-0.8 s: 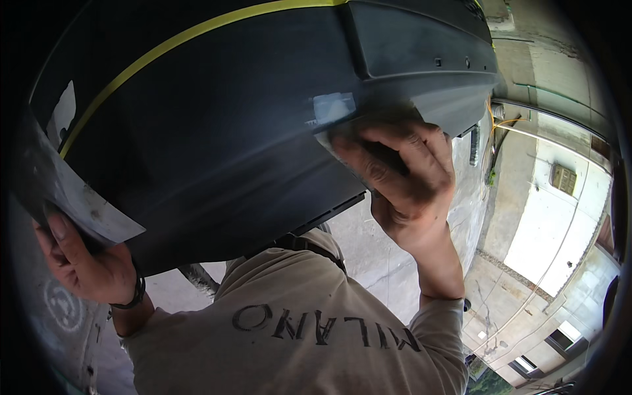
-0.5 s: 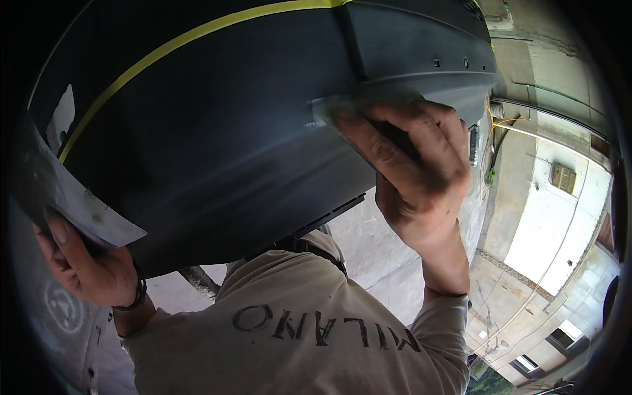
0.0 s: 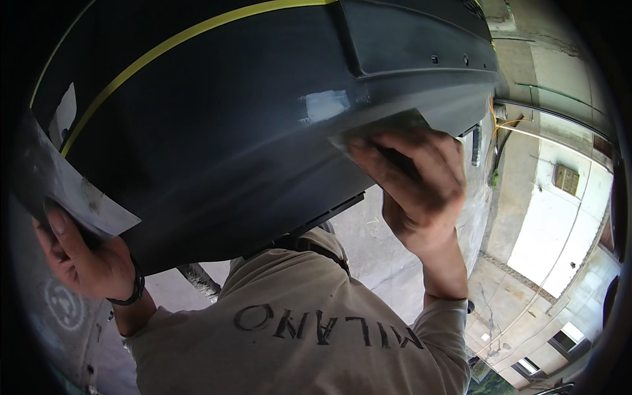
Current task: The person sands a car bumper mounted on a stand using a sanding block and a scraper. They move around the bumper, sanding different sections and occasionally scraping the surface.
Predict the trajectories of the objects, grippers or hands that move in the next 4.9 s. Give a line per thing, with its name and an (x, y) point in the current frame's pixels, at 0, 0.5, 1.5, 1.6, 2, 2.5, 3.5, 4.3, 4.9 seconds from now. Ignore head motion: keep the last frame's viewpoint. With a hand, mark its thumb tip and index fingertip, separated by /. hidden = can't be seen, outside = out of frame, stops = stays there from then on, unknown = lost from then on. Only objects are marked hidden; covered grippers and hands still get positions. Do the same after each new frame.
wide metal putty scraper: (77, 193) (128, 205) (469, 204) (477, 182) (483, 168) (488, 134) (452, 107) (453, 112) (451, 114)
small flat beige spreader: (383, 138) (418, 223) (460, 226) (466, 222) (482, 191) (489, 158) (480, 104) stops
left hand: (57, 225)/(48, 194) (136, 268)/(100, 227) (462, 212)/(470, 194) (474, 192)/(476, 172) (484, 168)/(483, 161) (489, 141)/(485, 122) (458, 122)/(450, 109) (458, 125)/(452, 111) (459, 127)/(446, 110)
right hand: (388, 165)/(365, 143) (397, 248)/(406, 237) (448, 245)/(453, 231) (454, 235)/(461, 223) (469, 202)/(480, 192) (489, 157)/(490, 149) (477, 116)/(477, 107) stops

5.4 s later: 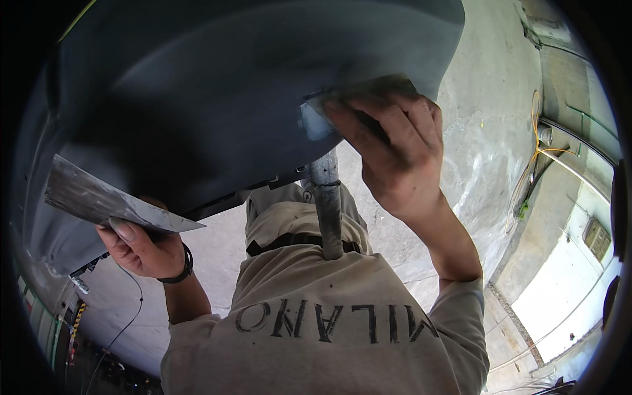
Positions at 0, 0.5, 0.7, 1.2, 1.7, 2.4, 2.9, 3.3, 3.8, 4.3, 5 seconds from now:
wide metal putty scraper: (111, 202) (110, 201) (111, 201) (111, 198) (121, 227) (346, 236) (363, 213) (437, 184) (513, 149) (521, 45) (130, 97)
small flat beige spreader: (363, 99) (362, 125) (376, 99) (370, 116) (410, 157) (418, 221) (409, 258) (455, 186) (510, 150) (541, 84) outside
left hand: (116, 229)/(107, 198) (115, 229)/(103, 199) (114, 229)/(103, 200) (112, 227)/(102, 198) (136, 260)/(117, 226) (340, 266)/(324, 238) (355, 244)/(344, 209) (435, 201)/(432, 172) (518, 162)/(506, 130) (527, 67)/(510, 30) (147, 120)/(124, 108)
right hand: (357, 134)/(333, 108) (359, 165)/(336, 147) (365, 136)/(350, 109) (359, 158)/(340, 133) (406, 179)/(399, 164) (395, 264)/(387, 253) (391, 289)/(394, 289) (449, 224)/(450, 221) (510, 153)/(508, 138) (534, 116)/(539, 111) outside

